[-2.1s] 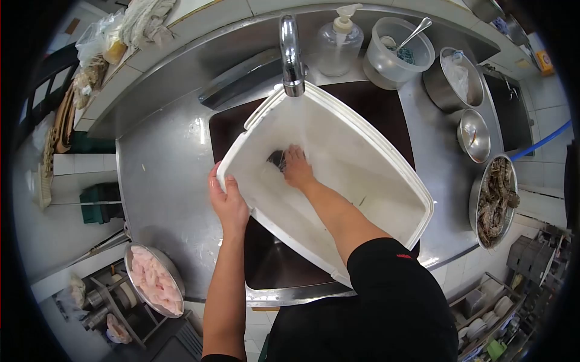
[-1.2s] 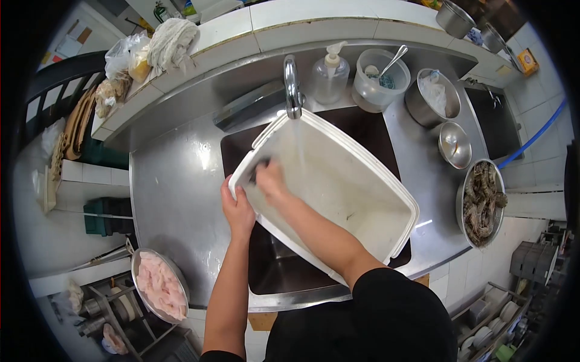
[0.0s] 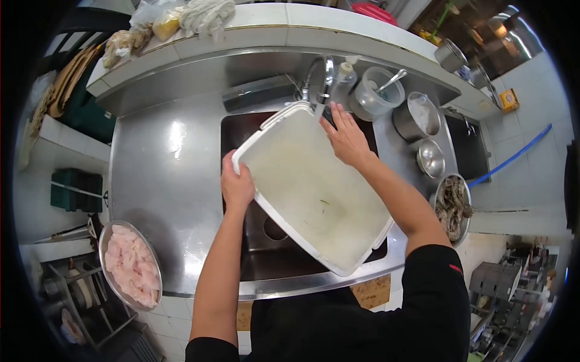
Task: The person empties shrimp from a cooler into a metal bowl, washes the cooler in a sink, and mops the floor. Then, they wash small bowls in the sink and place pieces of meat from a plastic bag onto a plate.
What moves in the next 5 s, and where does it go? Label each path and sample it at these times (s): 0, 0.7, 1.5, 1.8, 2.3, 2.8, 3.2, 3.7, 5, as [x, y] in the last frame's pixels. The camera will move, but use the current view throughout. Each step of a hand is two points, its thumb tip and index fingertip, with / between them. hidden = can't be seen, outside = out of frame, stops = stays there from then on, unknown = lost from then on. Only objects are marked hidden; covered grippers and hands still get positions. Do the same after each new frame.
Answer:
red and white cooler: [313, 188] [315, 189] [315, 189] [316, 187] [314, 184] [323, 185] [324, 189] [324, 191] [315, 196]
dark scouring pad: [329, 118] hidden hidden [277, 205] [298, 185] [265, 122] hidden hidden hidden
left hand: [241, 161]/[234, 148] [242, 161]/[236, 149] [245, 159]/[238, 148] [242, 156]/[239, 148] [245, 154]/[241, 147] [244, 154]/[239, 145] [240, 152]/[231, 133] [286, 131]/[285, 120] [247, 155]/[243, 140]
right hand: [335, 139]/[325, 119] [342, 250]/[335, 251] [309, 240]/[307, 235] [276, 202]/[270, 199] [296, 189]/[290, 182] [269, 120]/[277, 116] [282, 126]/[283, 110] [321, 130]/[312, 130] [349, 179]/[350, 174]

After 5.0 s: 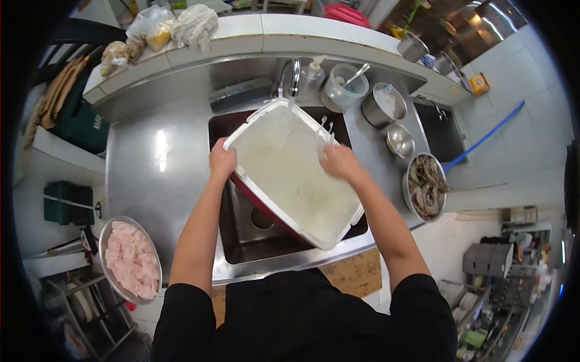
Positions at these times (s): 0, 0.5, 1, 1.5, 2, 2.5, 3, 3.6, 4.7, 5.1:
red and white cooler: [295, 176] [295, 173] [304, 161] [362, 210] [373, 230] [375, 223] [392, 262] [398, 328] [393, 343] [415, 332]
chrome faucet lever: [275, 91] [275, 91] [275, 91] [275, 91] [275, 91] [275, 91] [280, 91] [403, 168] hidden hidden
left hand: [233, 146]/[230, 134] [233, 148]/[240, 132] [206, 118]/[212, 119] [258, 199]/[266, 201] [289, 227]/[301, 231] [286, 210]/[285, 212] [285, 90]/[289, 89] [438, 309]/[443, 307] [456, 242]/[455, 235] [474, 234]/[473, 230]
right hand: [322, 158]/[322, 155] [312, 245]/[321, 242] [373, 238]/[398, 222] [415, 261]/[483, 220] [311, 181]/[342, 151] [304, 181]/[333, 156] [397, 321]/[429, 312] outside [393, 346]/[387, 351] [413, 344]/[408, 350]

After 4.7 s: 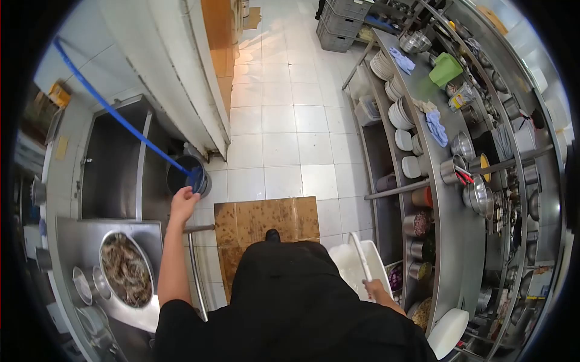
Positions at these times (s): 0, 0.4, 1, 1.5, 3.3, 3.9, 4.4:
red and white cooler: [361, 271] [368, 234] [338, 119] [324, 65] [166, 47] stops
left hand: [199, 193]/[192, 186] [215, 114]/[211, 111] [285, 7]/[283, 4] outside [234, 12]/[230, 15] [260, 62]/[257, 71] [359, 124]/[361, 125]
right hand: [362, 279]/[366, 286] [383, 238]/[390, 246] [347, 107]/[353, 115] [331, 45]/[337, 48] [270, 23]/[271, 23] [273, 29]/[275, 30] [251, 81]/[244, 87]

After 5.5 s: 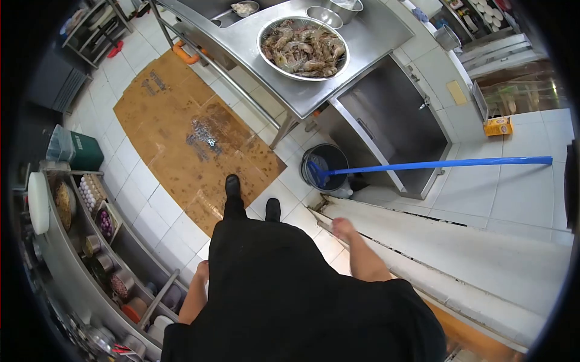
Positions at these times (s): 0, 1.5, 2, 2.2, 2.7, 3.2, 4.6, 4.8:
blue-handled string mop: [426, 165] [390, 261] [263, 262] [201, 253] [98, 221] [106, 211] [133, 165] [157, 145]
left hand: [212, 257]/[213, 256] [366, 188]/[379, 168] unknown

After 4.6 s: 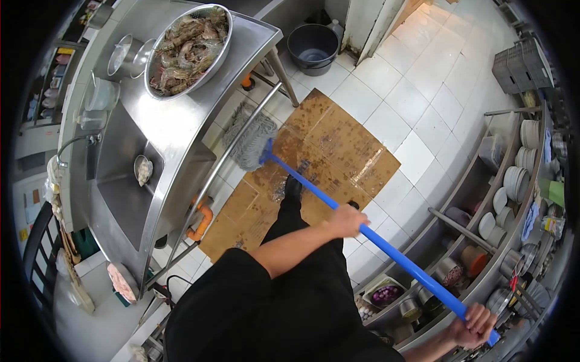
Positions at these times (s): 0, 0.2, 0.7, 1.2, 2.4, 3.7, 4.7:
blue-handled string mop: [367, 232] [328, 208] [362, 229] [366, 208] [307, 227] [318, 277] [324, 292]
left hand: [362, 224]/[357, 223] [303, 188]/[300, 186] [329, 193]/[325, 195] [362, 187]/[350, 183] [284, 188]/[282, 187] [297, 234]/[297, 231] [297, 220]/[298, 213]
right hand: [490, 320]/[481, 325] [424, 264]/[418, 267] [468, 291]/[458, 297] [466, 357]/[454, 358] [362, 292]/[356, 293] [398, 354]/[393, 351] outside

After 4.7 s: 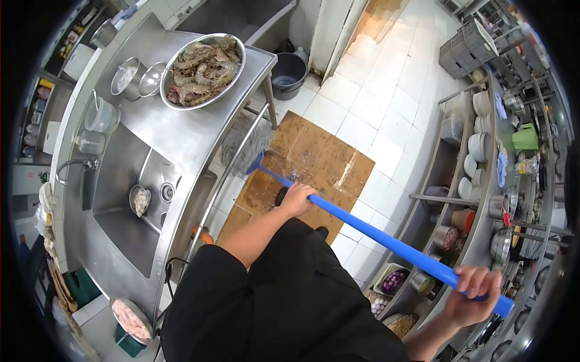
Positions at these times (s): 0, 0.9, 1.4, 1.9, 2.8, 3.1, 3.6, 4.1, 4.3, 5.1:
blue-handled string mop: [362, 226] [410, 155] hidden hidden outside stops
small steel bowl: [152, 79] [152, 79] [152, 79] [152, 79] [152, 79] [152, 79] [152, 79] [151, 80] [158, 86] [112, 194]
chrome faucet lever: [90, 165] [90, 165] [90, 165] [90, 165] [90, 165] [90, 165] [90, 165] [90, 165] [89, 175] [79, 179]
left hand: [313, 200]/[312, 195] [408, 220]/[401, 215] unknown

